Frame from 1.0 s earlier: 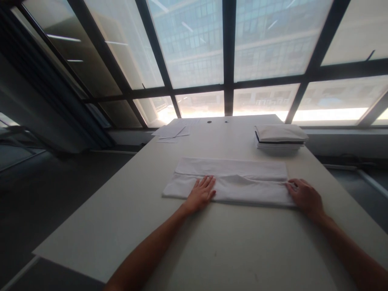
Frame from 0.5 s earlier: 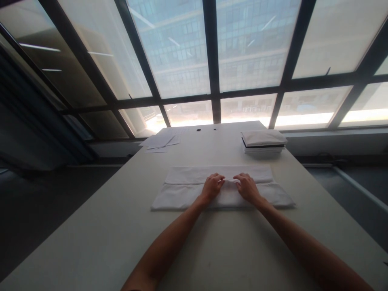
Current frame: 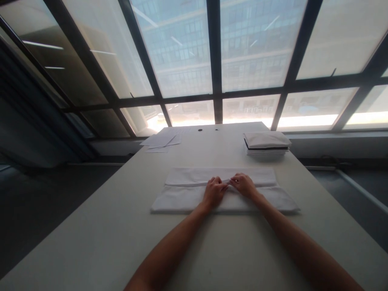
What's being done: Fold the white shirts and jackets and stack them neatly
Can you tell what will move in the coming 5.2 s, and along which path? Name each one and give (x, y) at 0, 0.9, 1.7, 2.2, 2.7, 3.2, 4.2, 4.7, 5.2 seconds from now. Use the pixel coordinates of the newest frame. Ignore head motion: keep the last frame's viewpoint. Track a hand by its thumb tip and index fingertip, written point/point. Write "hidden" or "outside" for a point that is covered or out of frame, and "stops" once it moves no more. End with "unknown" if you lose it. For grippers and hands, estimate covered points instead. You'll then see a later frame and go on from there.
left hand: (228, 187)/(228, 187) (228, 192)/(232, 183) (232, 196)/(232, 183) (232, 195)/(232, 183) (204, 188)/(204, 178) (176, 187)/(175, 179) (202, 176)/(201, 168) (182, 174)/(180, 168) (223, 180)/(222, 172)
right hand: (230, 181)/(230, 183) (236, 193)/(231, 183) (273, 184)/(276, 176) (231, 184)/(231, 177) stops

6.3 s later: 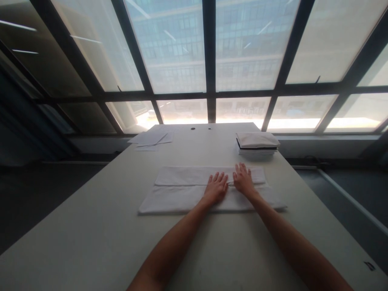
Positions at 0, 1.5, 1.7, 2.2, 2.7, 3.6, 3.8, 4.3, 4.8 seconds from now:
left hand: (228, 184)/(228, 176) (227, 185)/(228, 177) (224, 190)/(224, 179) (180, 191)/(182, 181) (168, 189)/(167, 180) (223, 182)/(224, 175) stops
right hand: (235, 173)/(236, 165) (228, 179)/(228, 172) (228, 179)/(228, 172) (229, 179)/(229, 172) (228, 179)/(228, 172) (229, 178)/(230, 169) (241, 176)/(243, 167) (253, 172)/(256, 167) (241, 178)/(242, 170)

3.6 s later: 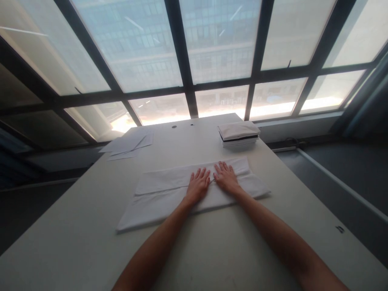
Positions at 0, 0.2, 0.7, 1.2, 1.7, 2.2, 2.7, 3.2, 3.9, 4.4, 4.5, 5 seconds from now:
white shirt: (194, 191) (194, 190) (194, 188) (194, 188) (194, 188) (194, 189) (194, 188) (194, 189) (194, 189) (193, 188) (192, 189) (180, 193)
right hand: (215, 173)/(215, 164) (227, 169)/(228, 160) (238, 164)/(240, 158) (227, 171)/(227, 163) (234, 168)/(235, 161) (216, 178)/(215, 169) (227, 170)/(229, 162) (245, 160)/(245, 155) (244, 165)/(245, 167) unknown

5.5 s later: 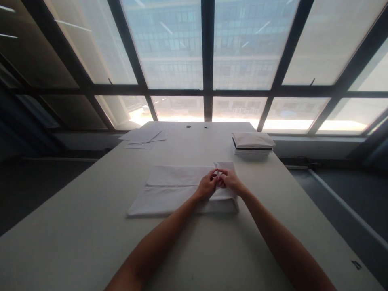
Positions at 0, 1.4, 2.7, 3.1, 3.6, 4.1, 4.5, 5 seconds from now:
right hand: (220, 176)/(215, 172) (220, 169)/(219, 161) (238, 206)/(223, 198) (240, 213)/(226, 200) (216, 180)/(215, 171) (224, 171)/(227, 164) (232, 172)/(230, 165) (225, 197)/(221, 184)

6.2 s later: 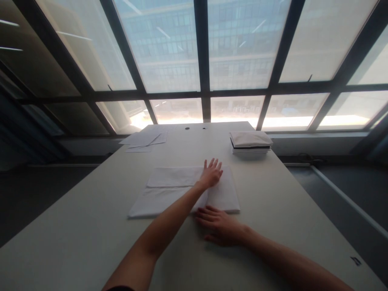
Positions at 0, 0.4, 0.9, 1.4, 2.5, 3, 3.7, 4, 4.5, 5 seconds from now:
left hand: (222, 171)/(222, 164) (232, 184)/(234, 175) (228, 172)/(228, 165) (224, 178)/(224, 170) (212, 203)/(213, 189) (212, 205)/(210, 190) (211, 206)/(210, 192) (205, 203)/(208, 191) (151, 194)/(149, 186) (144, 195)/(139, 197)
right hand: (204, 242)/(194, 222) (221, 199)/(216, 188) (224, 199)/(227, 184) (224, 199)/(228, 185) (213, 187)/(212, 178) (206, 178)/(206, 169) stops

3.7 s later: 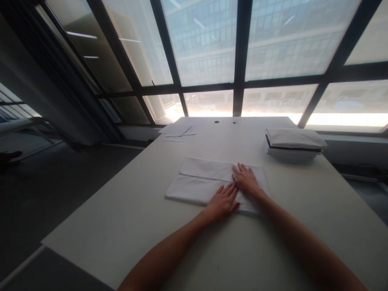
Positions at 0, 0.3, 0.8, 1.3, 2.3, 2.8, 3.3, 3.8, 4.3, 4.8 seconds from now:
white shirt: (218, 184) (219, 184) (219, 184) (219, 185) (233, 187) stops
left hand: (240, 203)/(239, 188) (234, 199)/(237, 187) (183, 179)/(181, 172) (177, 179)/(173, 180) (214, 184)/(219, 167) (220, 195)/(228, 182) (228, 198)/(233, 188) (229, 198)/(233, 191) (228, 191)/(231, 187) (216, 170)/(211, 163)
right hand: (234, 175)/(233, 167) (233, 174)/(234, 164) (233, 175)/(234, 165) (234, 175)/(234, 166) (233, 176)/(233, 167) (233, 176)/(232, 168) (233, 172)/(232, 164) (216, 162)/(218, 162) (220, 165)/(221, 160) (221, 164)/(221, 159)

